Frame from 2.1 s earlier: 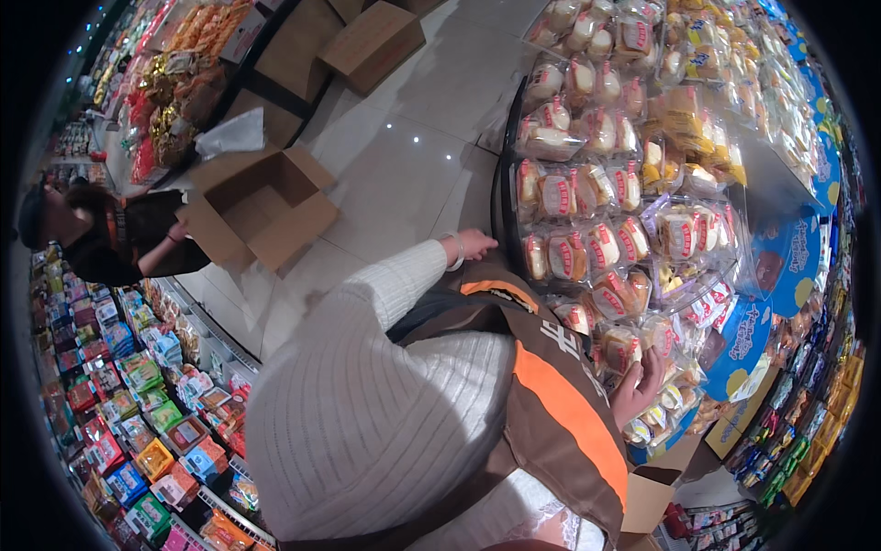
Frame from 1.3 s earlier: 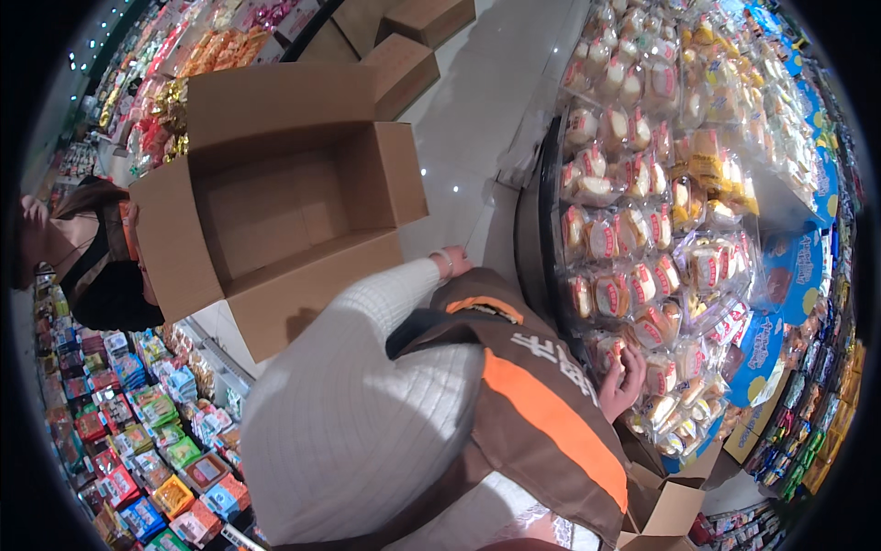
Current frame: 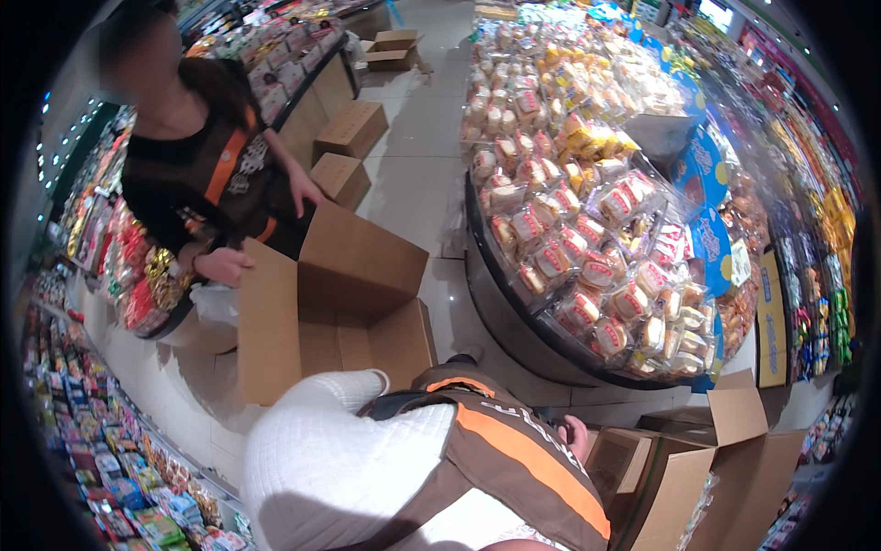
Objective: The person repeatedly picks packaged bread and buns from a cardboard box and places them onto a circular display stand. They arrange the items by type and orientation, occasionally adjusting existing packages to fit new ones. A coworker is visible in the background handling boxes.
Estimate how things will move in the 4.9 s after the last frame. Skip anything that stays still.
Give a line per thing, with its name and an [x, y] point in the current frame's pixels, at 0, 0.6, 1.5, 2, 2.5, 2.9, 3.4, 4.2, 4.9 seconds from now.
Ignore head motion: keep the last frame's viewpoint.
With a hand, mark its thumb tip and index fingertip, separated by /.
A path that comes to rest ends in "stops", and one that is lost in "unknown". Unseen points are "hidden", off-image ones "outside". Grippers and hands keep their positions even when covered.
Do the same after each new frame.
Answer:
bunch of green-label bread packs: hidden hidden hidden hidden hidden [692, 267] [692, 267] [683, 285] [699, 263]
left hand: [381, 405]/[376, 402] [390, 410]/[385, 409] [448, 381]/[448, 370] [449, 336]/[448, 334] [453, 335]/[447, 332] [451, 355]/[444, 350] [425, 359]/[420, 359] [440, 355]/[436, 358] [446, 346]/[442, 352]
right hand: [560, 429]/[566, 418] [544, 437]/[550, 424] [559, 447]/[565, 436] [611, 376]/[615, 363] [606, 331]/[606, 315] [618, 343]/[621, 328] [677, 298]/[685, 285] [663, 310]/[672, 294] [700, 277]/[708, 261]

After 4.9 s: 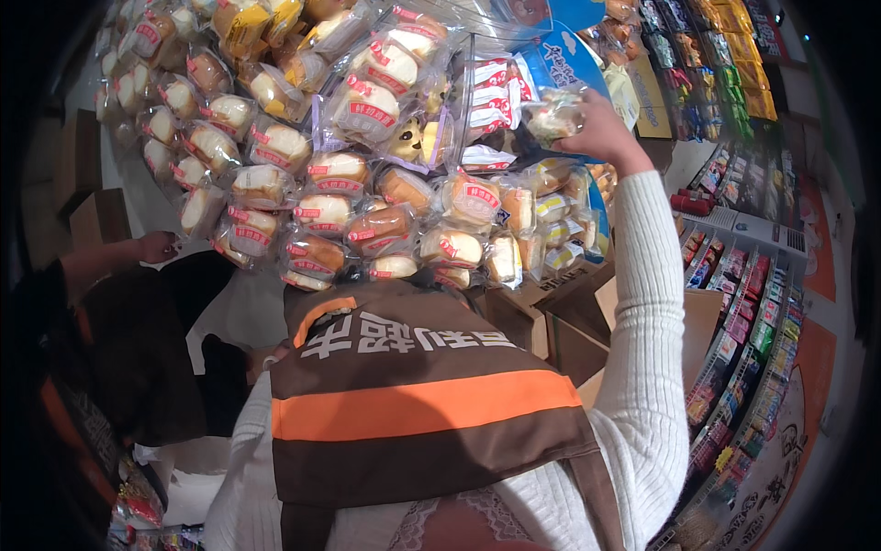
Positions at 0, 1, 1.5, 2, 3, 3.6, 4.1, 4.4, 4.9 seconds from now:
large open cardboard box: [695, 331] [695, 331] [695, 331] [695, 331] [695, 331] [637, 387] [612, 359] stops
bunch of green-label bread packs: [553, 118] [519, 152] outside outside outside stops
green-label bread pack: hidden hidden hidden hidden hidden [626, 341] [606, 305] [595, 307] [597, 313]
left hand: [292, 336]/[294, 341] [507, 211]/[515, 61] outside outside outside [292, 215]/[307, 180] [446, 334]/[460, 311] [440, 336]/[452, 314] [439, 341]/[449, 319]
right hand: [559, 145]/[568, 106] [487, 216]/[528, 132] [547, 220]/[558, 164] [525, 226]/[533, 188] [636, 350]/[642, 349] [581, 344]/[576, 349] [580, 299]/[599, 299] [584, 302]/[597, 299] [584, 307]/[587, 310]

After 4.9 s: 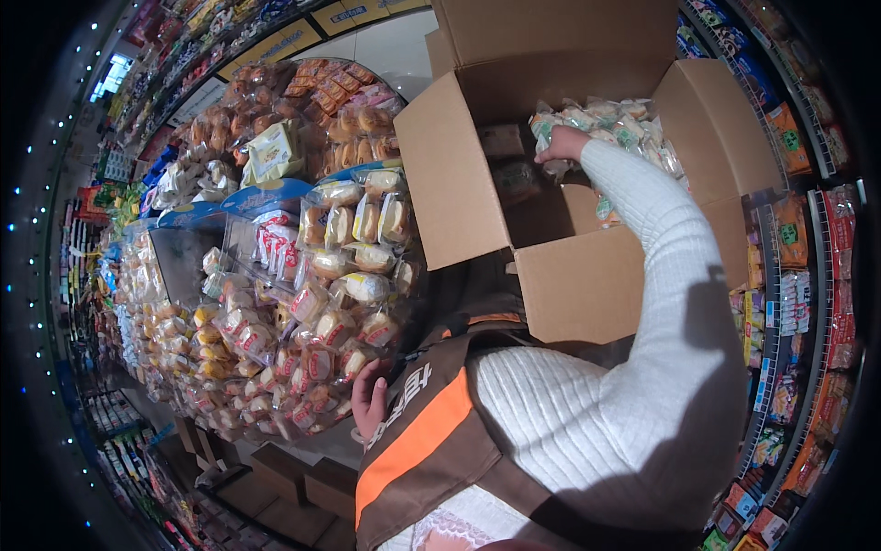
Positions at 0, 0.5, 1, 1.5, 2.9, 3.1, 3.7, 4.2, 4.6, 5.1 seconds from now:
green-label bread pack: [549, 142] [491, 132] [291, 360] [358, 353] [309, 400] [288, 417] [265, 395] [257, 370] [258, 360] [193, 315]
green-label bread pack: hidden hidden hidden hidden [310, 386] [290, 414] [285, 377] [289, 364] [292, 356] [227, 315]
left hand: [381, 381]/[376, 362] [398, 346]/[352, 302] [288, 369]/[315, 290] [341, 337]/[356, 305] [305, 391]/[308, 353] [299, 406]/[290, 373] [285, 396]/[279, 370] [299, 385]/[275, 351] [307, 376]/[278, 340] [241, 333]/[201, 292]
right hand: [542, 155]/[556, 147] [500, 90]/[529, 118] [461, 66]/[456, 77] [480, 147]/[468, 130] [309, 356]/[282, 387] [294, 398]/[273, 417] [268, 378]/[275, 350] [282, 382]/[275, 333] [284, 375]/[274, 316] [256, 330]/[231, 282]

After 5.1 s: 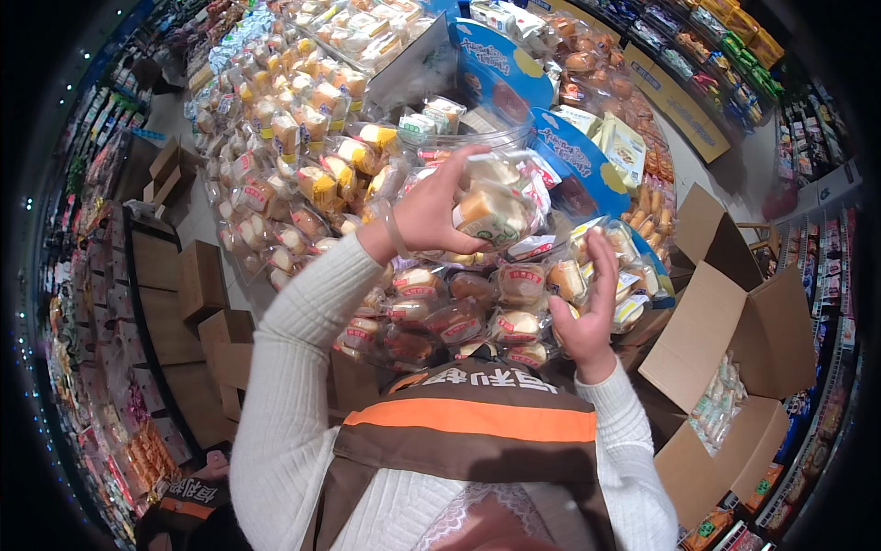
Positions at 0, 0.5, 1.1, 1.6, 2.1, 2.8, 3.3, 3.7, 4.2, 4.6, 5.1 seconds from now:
large open cardboard box: [727, 379] [727, 379] [727, 379] [727, 379] [727, 379] [727, 379] [727, 379] [727, 379] [727, 379] [727, 379] [717, 399]
green-label bread pack: [493, 179] [471, 78] [465, 71] [466, 77] [470, 101] [461, 96] [457, 95] [458, 93] [456, 93] [463, 98] [463, 98]
green-label bread pack: [491, 216] [469, 96] [460, 88] [459, 99] [466, 116] [457, 114] [453, 111] stops
left hand: [484, 250]/[488, 154] [452, 96]/[495, 59] [436, 90]/[472, 50] [437, 107]/[467, 61] [448, 115]/[475, 84] [454, 133]/[452, 95] [447, 146]/[440, 105] [453, 127]/[449, 101] [458, 160]/[456, 124] [431, 155]/[445, 115] [400, 316]/[415, 287]
right hand: [545, 295]/[582, 232] [484, 115]/[495, 63] [441, 139]/[450, 140] [439, 150]/[443, 151] [428, 138]/[437, 146] [459, 133]/[466, 105] [457, 118]/[464, 96] [469, 92]/[472, 96] [459, 88]/[446, 97] [445, 195]/[435, 172] [665, 448]/[690, 432]

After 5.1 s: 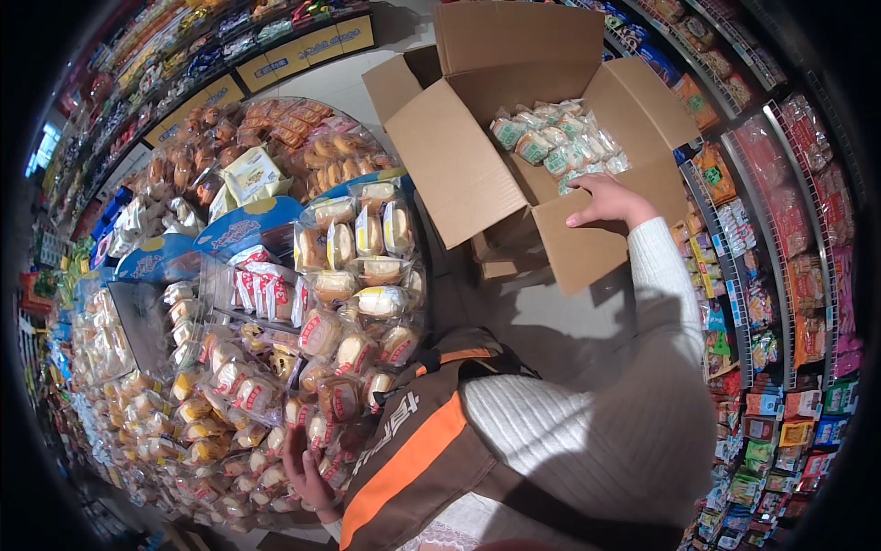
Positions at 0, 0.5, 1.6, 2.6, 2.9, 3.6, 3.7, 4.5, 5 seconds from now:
large open cardboard box: [548, 145] [548, 151] [537, 116] stops
green-label bread pack: hidden hidden hidden [497, 142] [499, 146] [528, 173] [513, 193] [462, 267] [451, 233]
green-label bread pack: hidden hidden hidden hidden hidden hidden hidden [560, 144] [524, 110]
left hand: [305, 451]/[289, 427] [389, 402]/[378, 375] [546, 212]/[548, 211] [538, 238]/[532, 248] [537, 201]/[532, 193] [546, 185]/[497, 163] [528, 206]/[483, 184] [466, 281]/[446, 261] [470, 247]/[429, 231]
right hand: [572, 227]/[573, 187] [534, 252]/[542, 225] [471, 139]/[454, 129] [506, 166]/[492, 125] [506, 173]/[488, 124] [558, 136]/[537, 123] [562, 149]/[541, 129] [573, 146]/[548, 132] [553, 135]/[522, 76]

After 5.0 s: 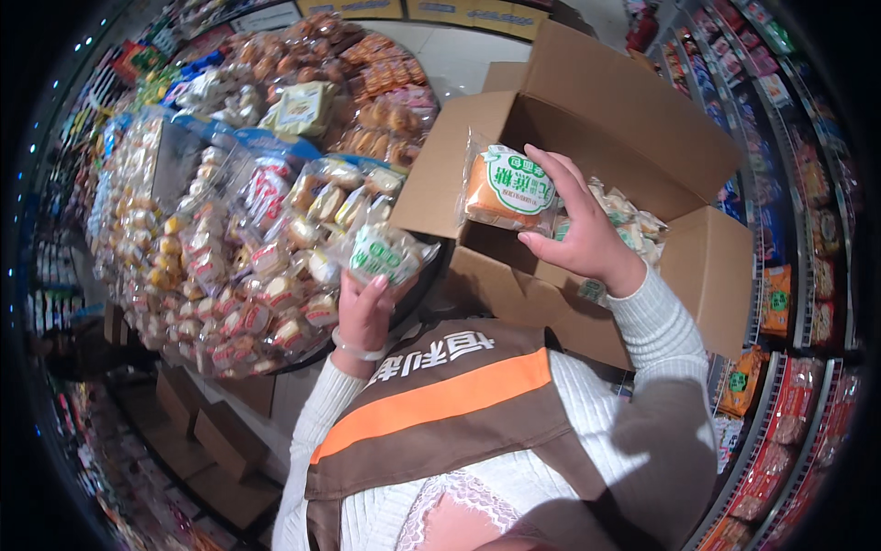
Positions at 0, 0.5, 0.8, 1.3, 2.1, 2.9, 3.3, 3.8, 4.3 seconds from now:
green-label bread pack: [381, 258] [347, 258] [344, 260] [311, 270] [167, 148] [231, 149] [226, 147] [233, 153] [240, 158]
green-label bread pack: [509, 189] [405, 230] [399, 234] [344, 286] [179, 163] [235, 165] [239, 156] [240, 165] [242, 172]
left hand: [380, 281]/[371, 243] [350, 282]/[345, 249] [350, 280]/[341, 254] [332, 327]/[297, 264] [186, 183]/[159, 146] [227, 181]/[230, 138] [238, 173]/[244, 140] [249, 173]/[260, 139] [232, 183]/[243, 146]
right hand: [531, 234]/[532, 149] [429, 263]/[426, 197] [414, 263]/[418, 201] [351, 325]/[347, 261] [288, 253]/[284, 221] [318, 283]/[317, 260] [339, 272]/[337, 256] [339, 276]/[340, 258] [330, 289]/[331, 269]

